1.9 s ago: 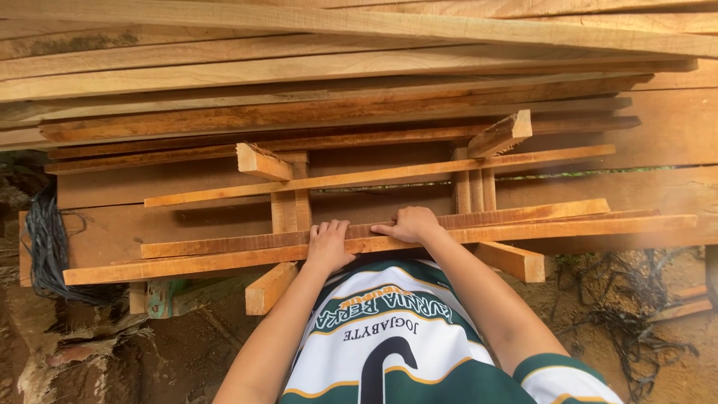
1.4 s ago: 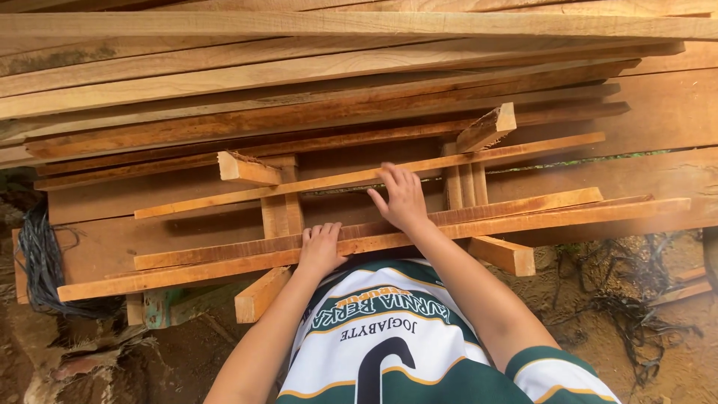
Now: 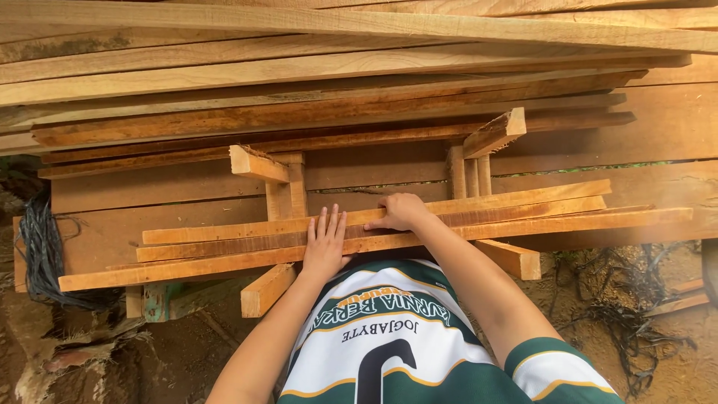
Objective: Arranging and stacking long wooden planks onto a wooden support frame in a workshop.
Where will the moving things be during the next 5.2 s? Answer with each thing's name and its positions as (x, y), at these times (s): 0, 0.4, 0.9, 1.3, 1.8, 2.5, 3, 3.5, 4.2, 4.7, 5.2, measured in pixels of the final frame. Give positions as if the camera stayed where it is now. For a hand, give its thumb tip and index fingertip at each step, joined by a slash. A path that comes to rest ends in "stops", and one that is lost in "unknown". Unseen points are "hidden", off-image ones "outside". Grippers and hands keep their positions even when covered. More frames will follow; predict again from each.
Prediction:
medium-length orange wooden plank: (377, 215) (373, 197) (374, 209) (375, 207) (376, 215) stops
long brown wooden plank: (337, 140) (337, 140) (337, 140) (337, 140) (337, 140) (337, 140) (337, 140) (357, 135) (377, 116) (370, 185) (362, 179)
left hand: (347, 258)/(344, 213) (348, 258)/(344, 211) (349, 258)/(344, 211) (349, 259)/(345, 212) (350, 257)/(345, 211) (348, 257)/(345, 211) (363, 257)/(345, 212) (346, 178)/(318, 150) (324, 138)/(325, 106) (354, 196)/(351, 178) (352, 188)/(348, 174)
right hand: (364, 228)/(385, 214) (370, 205)/(382, 192) (371, 212)/(380, 203) (372, 218)/(385, 203) (373, 220)/(379, 206) (362, 221)/(384, 212) (374, 161)/(383, 129) (375, 140)/(380, 128) (402, 135)/(407, 98) (402, 195)/(399, 173) (383, 180)/(389, 166)

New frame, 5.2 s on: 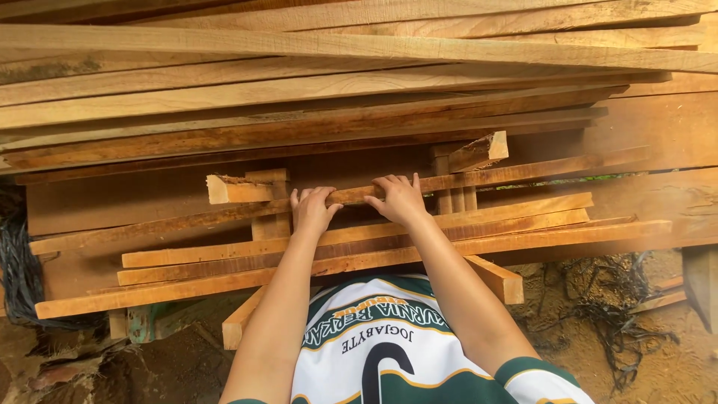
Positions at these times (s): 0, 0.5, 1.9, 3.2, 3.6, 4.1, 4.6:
long brown wooden plank: (348, 196) (355, 217) (356, 219) (354, 250) (351, 252) (350, 249) (362, 245)
left hand: (338, 206)/(333, 191) (345, 222)/(341, 211) (339, 230)/(331, 217) (352, 276)/(338, 243) (353, 273)/(339, 246) stops
right hand: (368, 199)/(375, 183) (379, 214)/(385, 207) (376, 226)/(387, 211) (366, 236)/(373, 220) (361, 257)/(360, 241) (364, 253)/(366, 244) (361, 255)/(360, 241)

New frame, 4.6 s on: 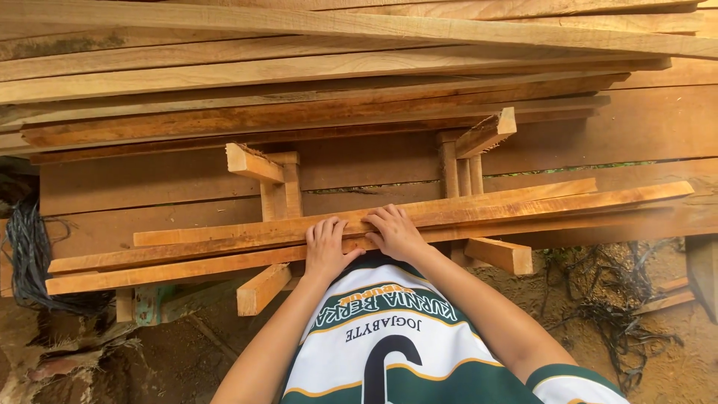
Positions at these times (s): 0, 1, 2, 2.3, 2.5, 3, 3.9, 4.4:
left hand: (361, 252)/(346, 223) (355, 251)/(350, 219) (315, 24)/(294, 3) (318, 22)/(294, 10) (318, 17)/(293, 5) (300, 9)/(291, 18) outside (292, 44)/(271, 27)
right hand: (367, 235)/(366, 221) (354, 211)/(379, 209) (393, 11)/outside (388, 19)/outside (384, 21)/outside (391, 9)/(415, 3) outside (435, 37)/(451, 31)

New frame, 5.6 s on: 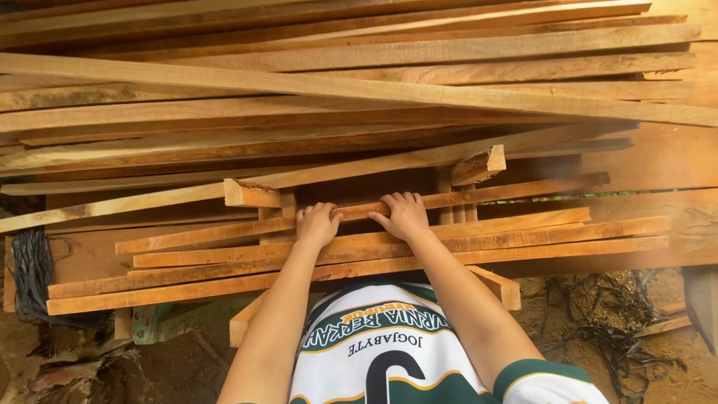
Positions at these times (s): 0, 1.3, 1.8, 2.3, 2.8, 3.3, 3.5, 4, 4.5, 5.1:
medium-length orange wooden plank: (365, 240) (352, 237) (353, 209) (356, 223) (365, 214) (363, 205) stops
orange-brown wooden plank: (363, 211) (352, 232) (352, 232) (352, 232) (357, 254) (368, 236) (360, 239) (361, 252) (365, 251) (358, 245)
left hand: (339, 216)/(334, 209) (337, 241)/(332, 235) (347, 211)/(338, 205) (345, 220)/(338, 208) (381, 272)/(356, 232) (366, 243)/(356, 233) (368, 267)/(355, 243) (352, 286)/(347, 255) stops
right hand: (370, 212)/(383, 202) (368, 236)/(372, 226) (376, 209)/(384, 204) (369, 216)/(380, 216) (373, 207)/(376, 206) (371, 197)/(375, 193) (369, 252)/(377, 236) (379, 284)/(386, 249) (367, 243)/(381, 236) (366, 240)/(373, 234)

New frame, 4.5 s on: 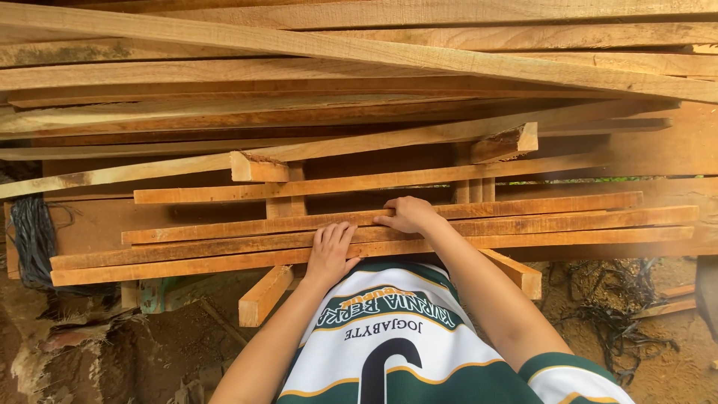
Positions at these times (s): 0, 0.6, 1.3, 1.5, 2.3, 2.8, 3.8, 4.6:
long orange wooden plank: (372, 249) (372, 249) (372, 249) (372, 249) (372, 249) (372, 249) (357, 231) (357, 197)
long brown wooden plank: (374, 235) (374, 235) (374, 235) (374, 235) (374, 235) (374, 235) (358, 217) (372, 184)
left hand: (356, 261)/(354, 228) (357, 260)/(355, 226) (359, 260)/(354, 226) (359, 261)/(355, 226) (360, 258)/(355, 226) (358, 257)/(354, 226) (363, 237)/(357, 206) (358, 259)/(359, 229)
right hand: (374, 217)/(388, 211) (373, 214)/(380, 209) (361, 222)/(386, 214) (363, 221)/(387, 214) (369, 254)/(376, 223) (375, 213)/(388, 209) (397, 235)/(391, 201) (382, 206)/(387, 186)

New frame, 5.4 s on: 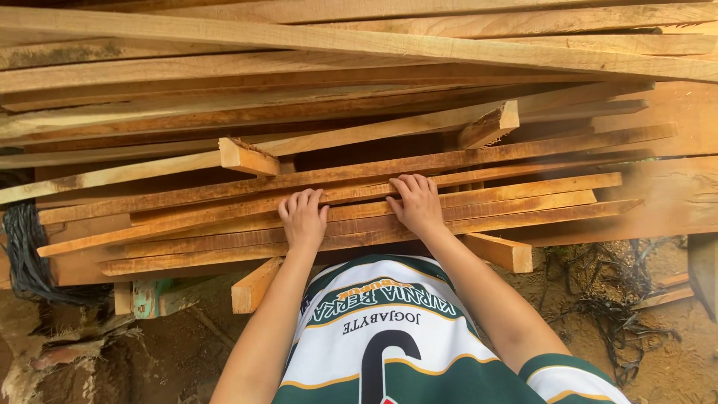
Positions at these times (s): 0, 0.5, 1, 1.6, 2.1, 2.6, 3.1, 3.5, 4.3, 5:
long orange wooden plank: (350, 193) (331, 171) (369, 171) (360, 168) stops
orange-brown wooden plank: (370, 209) (370, 209) (370, 209) (368, 209) (371, 205) (371, 210) (372, 206) (376, 236) (383, 245) (383, 240)
left hand: (327, 207)/(321, 191) (322, 183)/(318, 166) (358, 215)/(353, 199) (363, 220)/(353, 210) (361, 214)/(354, 197) (368, 247)/(354, 205) (355, 221)/(337, 199) (344, 261)/(339, 228) (345, 257)/(343, 239) (346, 253)/(338, 221)
right hand: (390, 197)/(391, 180) (392, 176)/(392, 161) (389, 177)/(388, 163) (387, 169)/(393, 149) (377, 211)/(386, 196) (373, 215)/(389, 202) (374, 214)/(388, 197) (384, 256)/(393, 222) (389, 253)/(395, 235) (389, 238)/(396, 212)

